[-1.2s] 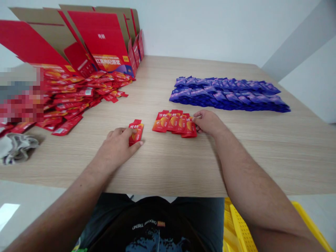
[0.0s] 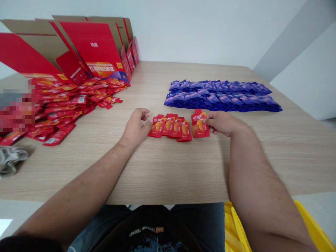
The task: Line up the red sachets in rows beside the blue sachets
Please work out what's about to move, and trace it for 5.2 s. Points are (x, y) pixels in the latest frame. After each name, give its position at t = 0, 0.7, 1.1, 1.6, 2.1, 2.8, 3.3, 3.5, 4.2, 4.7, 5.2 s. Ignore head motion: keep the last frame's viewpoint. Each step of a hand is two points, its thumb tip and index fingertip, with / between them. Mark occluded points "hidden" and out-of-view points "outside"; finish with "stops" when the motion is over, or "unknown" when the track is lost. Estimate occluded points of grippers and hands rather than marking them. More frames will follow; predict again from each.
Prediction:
row of overlapping red sachets: (171, 127) (177, 128) (176, 127) (176, 124) (180, 120) (178, 121) (181, 121) stops
red sachet: (200, 125) (192, 129) (190, 128) hidden hidden hidden hidden hidden hidden hidden hidden
left hand: (151, 121)/(149, 112) (166, 144)/(164, 123) (169, 143)/(169, 123) (172, 134)/(174, 123) (177, 129)/(177, 118) (178, 133)/(179, 118) (178, 134)/(178, 115) (171, 134)/(173, 116) (172, 131)/(174, 117) (173, 131)/(175, 118) (170, 130)/(174, 118)
right hand: (200, 122)/(205, 124) (192, 127)/(194, 129) (182, 140)/(181, 119) (178, 135)/(180, 120) (184, 131)/(185, 116) (178, 129)/(180, 115) (181, 129)/(181, 113) (191, 138)/(183, 118) (184, 133)/(183, 116) (184, 131)/(183, 119) (184, 131)/(183, 119)

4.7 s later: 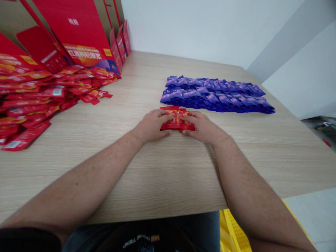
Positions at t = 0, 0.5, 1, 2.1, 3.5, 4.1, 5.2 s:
left hand: (170, 132)/(172, 118) (166, 131)/(171, 118) (167, 129)/(171, 118) (168, 129)/(171, 118) (168, 130)/(171, 118) (159, 135)/(163, 127) (73, 103)/(60, 85)
right hand: (181, 132)/(180, 119) (182, 131)/(180, 119) (182, 132)/(180, 119) (194, 134)/(187, 120) unknown

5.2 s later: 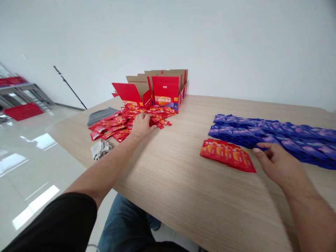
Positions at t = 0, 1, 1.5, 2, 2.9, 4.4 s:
red sachet: hidden hidden (168, 145) (211, 174) (295, 191) (256, 162)
red sachet: hidden hidden (171, 155) (184, 179) stops
red sachet: hidden hidden (165, 159) (171, 191) (169, 186) (169, 186)
left hand: (155, 126)/(152, 116) (144, 119)/(146, 119) (163, 156)/(168, 155) (169, 188)/(177, 191) (166, 183)/(174, 180) (165, 184)/(174, 181)
right hand: (253, 149)/(256, 147) (247, 151)/(250, 147) (247, 151)/(249, 146) (215, 172)/(211, 165) (293, 198)/(297, 190) (261, 173)/(259, 165)

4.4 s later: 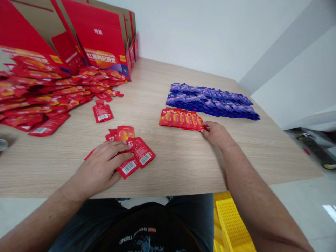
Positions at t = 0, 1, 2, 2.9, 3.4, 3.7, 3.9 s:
red sachet: (143, 153) (143, 155) (182, 150) (202, 156) (200, 158) (193, 158) (194, 159)
red sachet: (127, 165) (128, 165) (135, 132) (179, 154) (177, 153) (181, 157) (180, 160)
small bunch of red sachets: (102, 148) (98, 155) (109, 169) stops
red sachet: (125, 137) (125, 137) (142, 128) stops
left hand: (122, 164)/(133, 158) (119, 171)/(135, 159) (127, 133)/(122, 138) (170, 175)/(172, 160) (179, 168)/(181, 153) (193, 176)/(186, 151) (166, 165)/(167, 146)
right hand: (202, 130)/(201, 124) (143, 166)/(141, 155) (196, 153)/(196, 156) (216, 162)/(215, 163) (198, 170)/(199, 159) (193, 170)/(192, 157) (196, 173)/(196, 157)

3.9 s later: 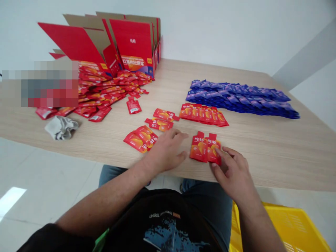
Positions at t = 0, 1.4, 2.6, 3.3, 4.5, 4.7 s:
red sachet: (198, 148) (198, 147) (204, 147) stops
small bunch of red sachets: (141, 139) (185, 149) (194, 140) (195, 141) stops
red sachet: (161, 125) (161, 125) (165, 125) (173, 136) (175, 139) (175, 139)
red sachet: (165, 115) (165, 115) (165, 115) (165, 115) (159, 118) (159, 125)
left hand: (185, 150)/(186, 135) (178, 168)/(185, 147) (170, 134)/(169, 125) (172, 146)/(183, 137) (160, 118)/(158, 114) (159, 120)/(159, 122)
right hand: (213, 162)/(214, 148) (198, 161)/(199, 146) (201, 162)/(206, 142) stops

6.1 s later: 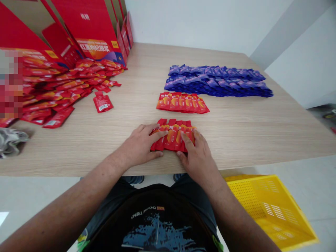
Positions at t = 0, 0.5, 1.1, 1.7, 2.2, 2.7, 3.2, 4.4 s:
red sachet: (188, 137) (187, 136) (187, 136) (222, 136) (239, 117) (229, 106) (226, 105) (226, 103)
small bunch of red sachets: (175, 136) (174, 136) (175, 135) (211, 135) (230, 113) (217, 106) (214, 104) (214, 104)
red sachet: (162, 135) (161, 135) (164, 134) (200, 129) hidden hidden hidden hidden
red sachet: (155, 135) (154, 137) (157, 135) (194, 130) hidden hidden hidden hidden
left hand: (161, 153)/(166, 133) (154, 155)/(164, 132) (157, 148)/(164, 137) (202, 143)/(204, 138) (227, 119)/(224, 119) (209, 118)/(211, 109) (165, 103)/(163, 93) (164, 104)/(162, 93)
right hand: (179, 151)/(181, 132) (175, 153)/(179, 134) (177, 151)/(177, 136) (213, 150)/(216, 135) (231, 125)/(233, 114) (223, 116)/(222, 105) (220, 115)/(223, 101) (221, 111)/(222, 100)

